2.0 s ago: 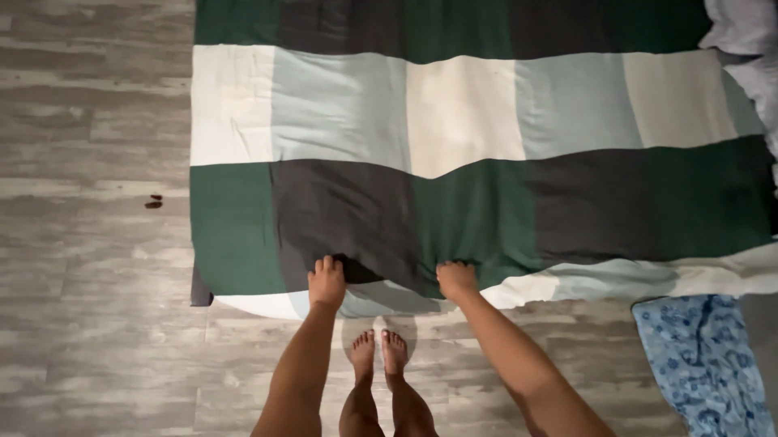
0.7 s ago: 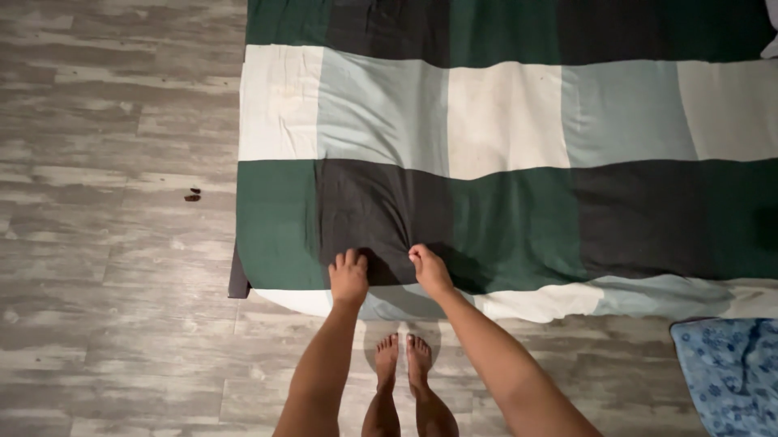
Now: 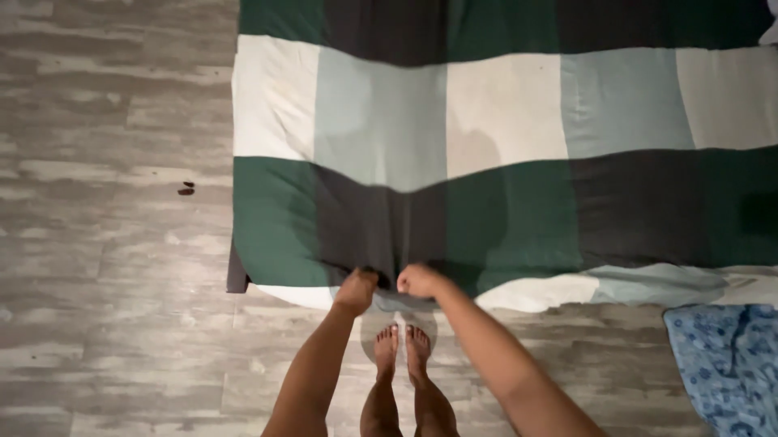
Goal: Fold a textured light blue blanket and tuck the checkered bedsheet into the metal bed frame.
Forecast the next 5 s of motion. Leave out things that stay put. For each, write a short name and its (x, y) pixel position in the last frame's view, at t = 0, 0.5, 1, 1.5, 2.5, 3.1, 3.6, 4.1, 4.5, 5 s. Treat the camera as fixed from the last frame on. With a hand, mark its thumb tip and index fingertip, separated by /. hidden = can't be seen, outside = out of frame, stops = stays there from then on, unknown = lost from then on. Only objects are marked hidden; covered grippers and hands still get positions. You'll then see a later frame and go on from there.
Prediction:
green, gray and white checkered bedsheet: (504, 121) (509, 128) (502, 129) (503, 125) (510, 119) (477, 71) stops
left hand: (374, 287)/(375, 282) (338, 297)/(329, 268) (334, 289)/(332, 285) (341, 279)/(338, 244) (343, 287)/(330, 273) (460, 300)/(454, 289) (585, 301)/(578, 291) (655, 280)/(648, 288) (694, 250)/(678, 260) (689, 228)/(659, 242)
right hand: (402, 290)/(401, 289) (404, 298)/(405, 295) (371, 287)/(379, 257) (358, 267)/(368, 266) (405, 279)/(411, 266) (530, 303)/(535, 297) (669, 339)/(676, 335) (750, 330)/(758, 325) outside (741, 248)/(731, 245)

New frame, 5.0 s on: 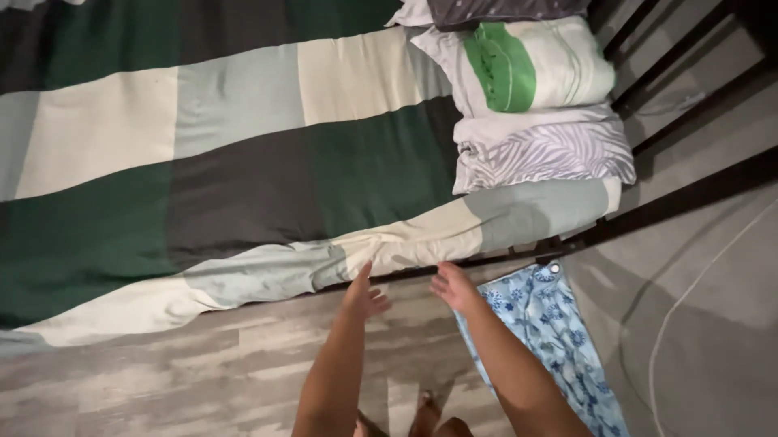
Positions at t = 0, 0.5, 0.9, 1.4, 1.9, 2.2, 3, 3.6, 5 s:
green, gray and white checkered bedsheet: (225, 140) (220, 157) (211, 193) (216, 209) (213, 205) (212, 198) (214, 195) (186, 193) (228, 209)
left hand: (369, 263)/(369, 279) (352, 282)/(352, 291) (349, 322)/(346, 321) (348, 317)/(350, 309) (343, 343)/(360, 328) (345, 349)/(355, 343) (327, 333)/(354, 327) (257, 372)/(287, 347) (470, 298)/(471, 295)
right hand: (440, 264)/(440, 261) (436, 265)/(436, 271) (446, 292)/(440, 290) (470, 297)/(454, 282) (466, 315)/(452, 302) (458, 337)/(433, 326) (441, 277)/(436, 281) (472, 257)/(450, 238) (554, 275)/(548, 280)

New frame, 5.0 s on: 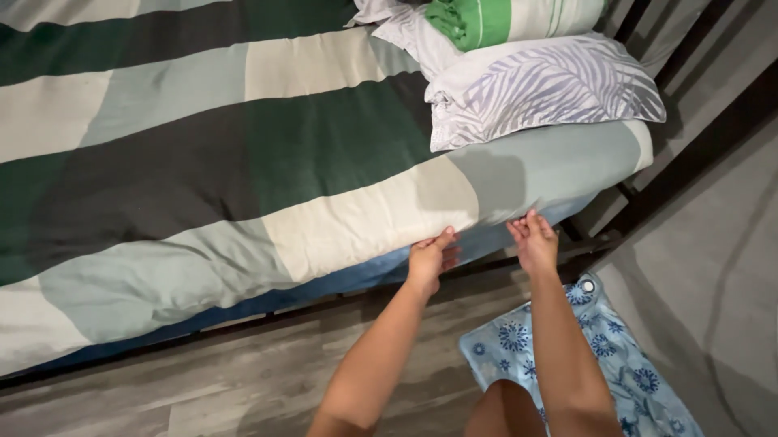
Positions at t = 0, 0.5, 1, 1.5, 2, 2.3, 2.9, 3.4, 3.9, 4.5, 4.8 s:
green, gray and white checkered bedsheet: (213, 140) (195, 144) (150, 155) (112, 129) (114, 118) (131, 130) (141, 142) (148, 136) (139, 123) (133, 127) (118, 118)
left hand: (450, 230)/(452, 234) (393, 256)/(403, 257) (116, 317)/(163, 296) (50, 284)/(106, 250) (40, 293)/(70, 259) (66, 287)/(91, 270) (108, 333)/(119, 337) (73, 302)/(145, 287) (16, 248)/(77, 230) (32, 272)/(57, 251) (57, 287)/(98, 286)
right hand: (533, 211)/(529, 217) (434, 258)/(426, 255) (252, 287)/(243, 282) (268, 217)/(240, 211) (244, 258)/(219, 246) (246, 266)/(237, 252) (233, 309)/(223, 305) (257, 294)/(250, 297) (229, 244)/(207, 252) (284, 232)/(263, 220) (192, 266)/(177, 267)

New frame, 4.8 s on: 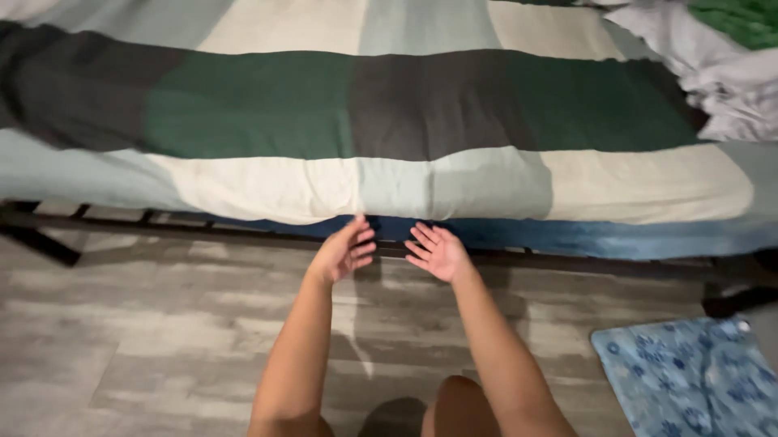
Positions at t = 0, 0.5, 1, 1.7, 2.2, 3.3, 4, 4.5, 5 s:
green, gray and white checkered bedsheet: (359, 79) (359, 79) (346, 76) (353, 76) (355, 91) (344, 84) (343, 68) (332, 80) (352, 90)
left hand: (353, 214)/(367, 221) (215, 227)/(225, 224) (177, 224)/(174, 204) (233, 201)/(246, 192) (204, 267)/(226, 259) (235, 188)/(265, 203) (220, 179)/(230, 172) (197, 199)/(245, 216) (49, 230)/(100, 234)
right hand: (436, 226)/(418, 223) (311, 234)/(301, 232) (273, 227)/(271, 213) (356, 207)/(341, 197) (358, 245)/(342, 227) (338, 219)/(329, 225) (389, 187)/(368, 167) (352, 225)/(345, 233) (289, 228)/(284, 232)

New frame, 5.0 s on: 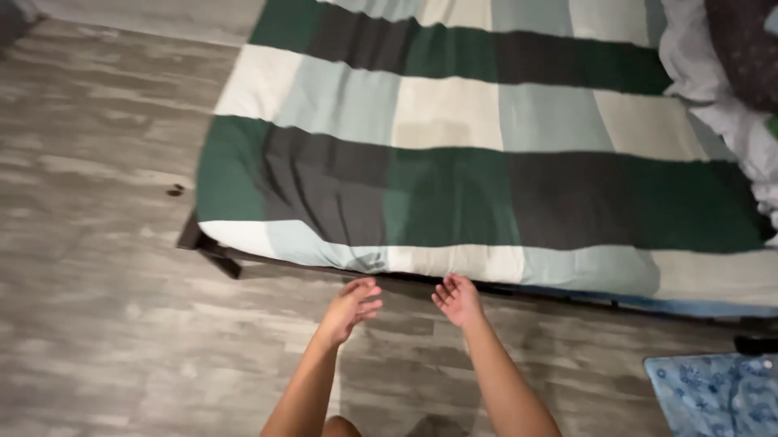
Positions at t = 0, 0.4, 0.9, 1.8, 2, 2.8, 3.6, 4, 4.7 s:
left hand: (369, 286)/(375, 283) (248, 236)/(252, 230) (76, 224)/(83, 218) outside outside outside outside outside outside
right hand: (453, 276)/(449, 278) (400, 214)/(395, 213) (235, 148)/(230, 148) outside outside outside outside outside outside

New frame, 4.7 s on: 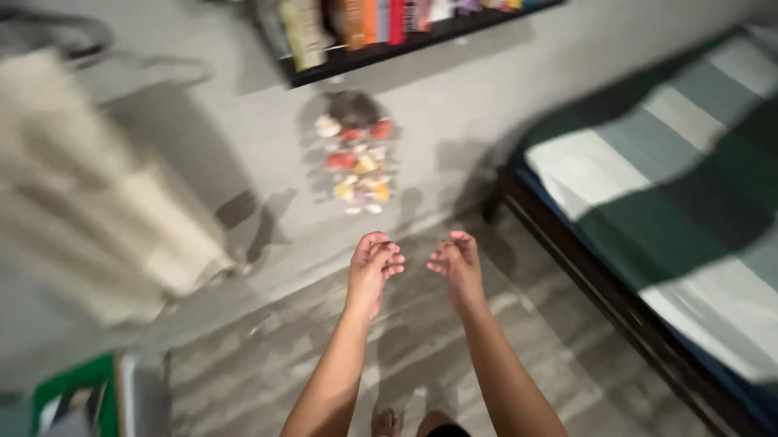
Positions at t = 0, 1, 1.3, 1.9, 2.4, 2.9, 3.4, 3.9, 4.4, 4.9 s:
green, gray and white checkered bedsheet: (675, 200) (675, 200) (675, 200) (675, 200) (636, 43) (639, 57) (632, 60) (632, 43) (632, 39) (629, 72)
left hand: (390, 250)/(386, 238) (510, 161)/(512, 159) (512, 163)/(512, 165) (523, 171)/(533, 154) (554, 125)/(553, 125) (570, 128)/(566, 129) (565, 136)/(553, 139) (529, 105)/(528, 101) (524, 111)/(515, 117) (582, 166)/(587, 147)
right hand: (448, 247)/(453, 236) (541, 183)/(540, 182) (534, 183)/(530, 181) (551, 178)/(556, 161) (568, 147)/(581, 146) (583, 141)/(588, 140) (574, 139)/(577, 143) (541, 124)/(551, 108) (532, 117)/(536, 116) (615, 180)/(625, 167)

